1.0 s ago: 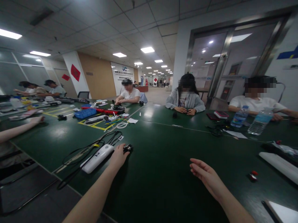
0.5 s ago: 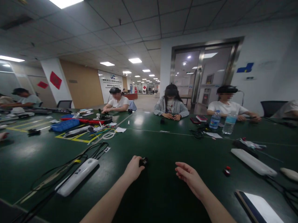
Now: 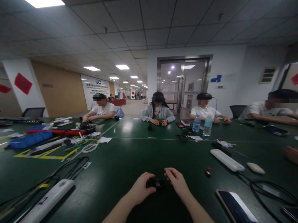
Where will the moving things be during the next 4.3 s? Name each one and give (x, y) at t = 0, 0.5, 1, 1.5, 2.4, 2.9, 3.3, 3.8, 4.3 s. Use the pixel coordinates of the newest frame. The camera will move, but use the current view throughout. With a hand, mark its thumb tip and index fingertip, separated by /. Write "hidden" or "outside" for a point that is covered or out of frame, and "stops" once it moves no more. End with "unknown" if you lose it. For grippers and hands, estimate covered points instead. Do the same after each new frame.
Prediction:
small metallic switch insert: (157, 184) (159, 183) (159, 183) (159, 182) (159, 183) (158, 184) (169, 168) stops
left hand: (155, 191)/(156, 178) (157, 189)/(157, 179) (157, 188)/(157, 179) (157, 187)/(157, 178) (156, 190)/(157, 178) (156, 189)/(157, 178) (154, 188)/(156, 177) (154, 182)/(155, 175) (153, 183)/(156, 176)
right hand: (167, 170)/(165, 171) (171, 165)/(165, 171) (172, 164)/(165, 171) (171, 164)/(165, 172) (162, 188)/(158, 181) (160, 187)/(158, 182) (169, 170)/(169, 166) stops

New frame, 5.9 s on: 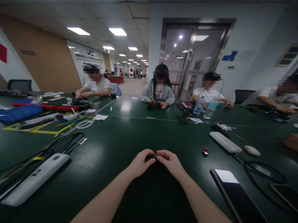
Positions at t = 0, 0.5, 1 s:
black switch body: (152, 157) (153, 158) (136, 154)
left hand: (155, 159)/(156, 156) (154, 161)/(155, 158) (134, 156)/(135, 154)
right hand: (158, 158)/(156, 153) (164, 149)/(159, 150) (169, 147)/(164, 148)

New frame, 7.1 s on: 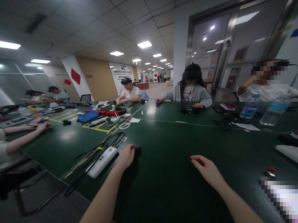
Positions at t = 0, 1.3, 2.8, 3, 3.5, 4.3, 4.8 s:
left hand: (134, 149)/(135, 146) (137, 150)/(137, 150) (139, 156)/(140, 153) (139, 155)/(139, 152) (138, 153)/(137, 151) stops
right hand: (195, 161)/(192, 159) (209, 156)/(208, 151) stops

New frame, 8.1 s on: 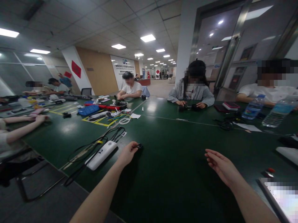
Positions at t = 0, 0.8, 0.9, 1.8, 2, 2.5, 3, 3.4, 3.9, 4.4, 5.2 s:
black switch body: (139, 146) (140, 147) (139, 147) (139, 147) (137, 145) stops
left hand: (137, 149)/(139, 146) (137, 149)/(138, 146) (137, 150)/(139, 146) (134, 152)/(138, 147) (133, 149)/(136, 145) (130, 147)/(131, 143) (130, 146)/(131, 144) (131, 146)/(132, 144) (132, 145)/(132, 144) (132, 146)/(133, 145) (133, 147)/(133, 146)

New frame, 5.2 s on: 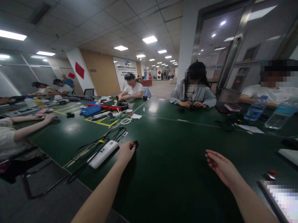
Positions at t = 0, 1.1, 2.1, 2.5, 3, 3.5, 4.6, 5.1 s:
black switch body: (136, 144) (186, 163) (188, 166) (186, 165) (186, 163) stops
small metallic switch insert: hidden hidden (187, 166) (188, 165) (193, 155) (202, 154) (190, 156) (183, 159)
left hand: (134, 147)/(134, 146) (187, 170)/(187, 161) (179, 167)/(183, 152) (179, 166)/(182, 150) (179, 166)/(182, 150) (180, 167)/(183, 150) (183, 158)/(184, 155) (184, 161)/(186, 161)
right hand: (208, 155)/(206, 151) (208, 153)/(207, 151) (197, 174)/(192, 165) (189, 171)/(186, 166) (194, 159)/(193, 156) (203, 157)/(200, 152) (193, 160)/(191, 156) (193, 158)/(190, 154)

